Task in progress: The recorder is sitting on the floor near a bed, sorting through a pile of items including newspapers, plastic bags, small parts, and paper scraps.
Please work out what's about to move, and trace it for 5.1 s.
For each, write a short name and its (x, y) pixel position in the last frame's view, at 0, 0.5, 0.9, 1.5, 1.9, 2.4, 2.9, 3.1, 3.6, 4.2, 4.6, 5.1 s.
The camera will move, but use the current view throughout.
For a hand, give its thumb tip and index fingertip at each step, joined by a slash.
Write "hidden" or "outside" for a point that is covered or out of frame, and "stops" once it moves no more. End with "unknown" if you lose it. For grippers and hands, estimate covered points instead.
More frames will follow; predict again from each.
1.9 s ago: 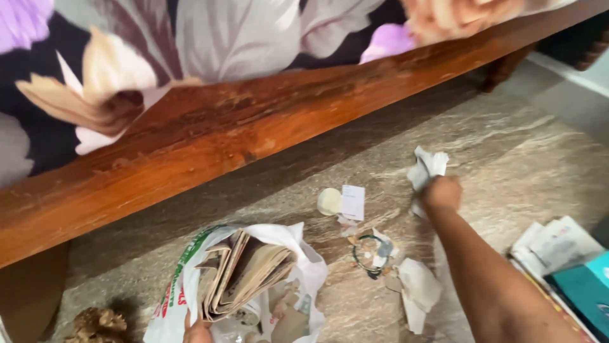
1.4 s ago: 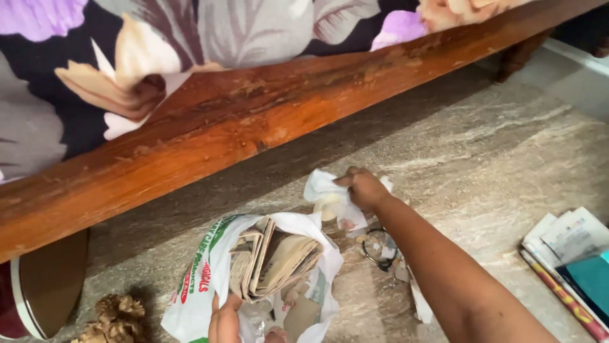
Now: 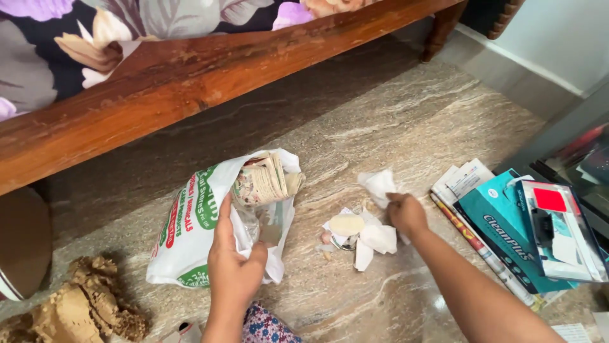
white plastic bag with green and red print: (217, 221) (214, 226) (212, 225) (212, 221) (210, 224) (208, 228) (208, 230) (205, 226) (203, 228) (206, 229) (204, 229) (213, 226)
folded newspapers: (266, 179) (267, 189) (268, 189) (270, 189) (270, 189) (270, 192) (270, 195) (265, 192) (266, 192) (269, 193) stops
large white tissue: (381, 189) (418, 222) (424, 232) (424, 232) (443, 235) (439, 243) (444, 277) (457, 246) (493, 278) (525, 275) (409, 277) (377, 267)
crumpled white paper scrap: (375, 243) (375, 243) (375, 243) (375, 243) (375, 243) (375, 243) (375, 243) (375, 243) (375, 243) (375, 243) (375, 243) (333, 228)
translucent plastic sheet: hidden (426, 280) (426, 280) (411, 269) (408, 255) (388, 205) (405, 224) (442, 174) (564, 221) (541, 219) stops
left hand: (260, 243)/(226, 193) (249, 252)/(253, 216) (247, 254)/(242, 201) (246, 251)/(240, 204) (243, 253)/(238, 206) (245, 255)/(236, 206) (250, 251)/(236, 205) (239, 255)/(233, 212) (240, 257)/(233, 212) (240, 256)/(234, 213) (247, 255)/(234, 212) (256, 251)/(237, 202)
right hand: (394, 205)/(389, 196) (422, 230)/(427, 214) (333, 263)/(359, 212) (383, 255)/(377, 205) (392, 234)/(379, 207) (408, 190)/(402, 174) (427, 203)/(423, 195) (483, 178)/(486, 174) (599, 242)/outside (506, 263)/(496, 248) (445, 262)/(448, 240) (308, 266)/(318, 213)

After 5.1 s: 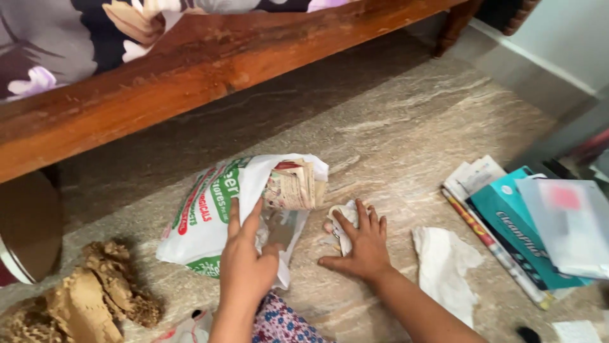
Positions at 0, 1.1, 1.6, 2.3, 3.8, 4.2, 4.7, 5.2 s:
white plastic bag with green and red print: (234, 219) (240, 217) (210, 222) (239, 217) (273, 249) (274, 208) (282, 215) (274, 214)
folded newspapers: (293, 186) (289, 181) (246, 172) (291, 156) (197, 174) (200, 174) (207, 174) (212, 166)
crumpled white paper scrap: (346, 224) (366, 222) (271, 205) (285, 209) stops
round cream disc: hidden (375, 196) (289, 159) (264, 189) hidden hidden hidden hidden
small white paper slip: (350, 226) (350, 226) (350, 226) (350, 226) (350, 226) (350, 226) (344, 209) (362, 203)
dark green bangles: (350, 231) (350, 231) (350, 231) (350, 231) (350, 231) (350, 231) (343, 213) (357, 219)
left hand: (277, 245)/(257, 195) (274, 243)/(241, 191) (254, 248)/(221, 190) (270, 264)/(241, 186) (247, 265)/(259, 209) (257, 248)/(239, 179) (271, 263)/(233, 186) (240, 267)/(234, 178)
right hand: (323, 261)/(334, 209) (361, 202)/(359, 198) (275, 166)/(270, 165) (264, 182)/(268, 186) (229, 175)/(215, 158) (354, 192)/(360, 175) (335, 227)/(361, 199) (356, 220)/(363, 198)

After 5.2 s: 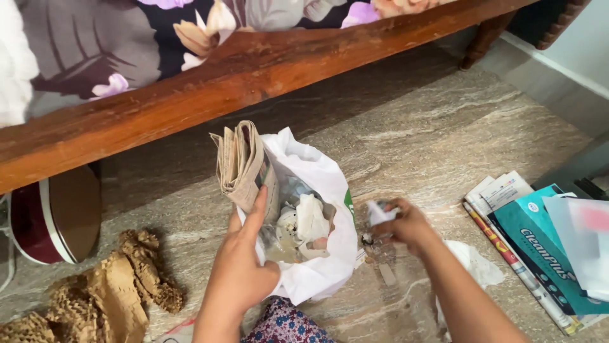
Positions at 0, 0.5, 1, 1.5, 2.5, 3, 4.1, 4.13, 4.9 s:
white plastic bag with green and red print: (300, 219) (302, 205) (297, 219) (296, 216) (301, 222) (295, 230) (274, 218) (275, 218) (282, 223)
folded newspapers: (245, 171) (246, 176) (230, 174) (229, 171) (254, 167) (250, 169) (216, 169) (216, 169) (234, 165)
small white paper slip: (381, 213) (289, 235) (290, 224) stops
dark green bangles: (375, 229) (289, 234) (256, 229) stops
small printed label scrap: (360, 258) (360, 258) (360, 258) hidden hidden (309, 207) hidden hidden hidden
left hand: (266, 267)/(265, 183) (272, 269)/(266, 186) (264, 259)/(249, 183) (263, 253)/(249, 183) (269, 263)/(268, 189) (269, 269)/(266, 188) (250, 254)/(234, 186) (250, 254)/(235, 186) (257, 258)/(244, 183)
right hand: (375, 230)/(382, 209) (309, 248)/(305, 202) (350, 264)/(385, 228) (340, 217)/(335, 185) (372, 240)/(371, 234) (312, 220)/(309, 210) (367, 248)/(348, 224) (368, 249)/(350, 228) (374, 257)/(367, 249)

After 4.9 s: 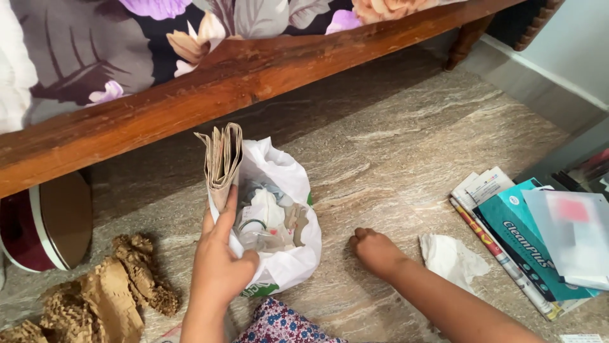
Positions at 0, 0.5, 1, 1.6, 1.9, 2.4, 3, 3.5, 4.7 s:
white plastic bag with green and red print: (270, 219) (268, 218) (269, 220) (265, 213) (267, 214) (267, 215) (252, 224) (261, 217) (269, 228)
folded newspapers: (222, 164) (232, 166) (222, 165) (202, 170) (207, 171) (221, 162) (225, 166) (210, 164) (237, 172)
left hand: (247, 253)/(233, 181) (246, 254)/(237, 187) (245, 256)/(236, 188) (239, 249)/(219, 186) (242, 250)/(225, 185) (244, 252)/(229, 182) (241, 252)/(230, 187) (238, 252)/(224, 187) (232, 262)/(237, 202)
right hand: (364, 251)/(357, 245) (359, 245)/(357, 239) (313, 207)/(306, 198) (320, 221)/(348, 193) (331, 222)/(327, 199) (363, 257)/(353, 253) (271, 223)/(266, 215) (340, 276)/(368, 240) (370, 231)/(368, 223)

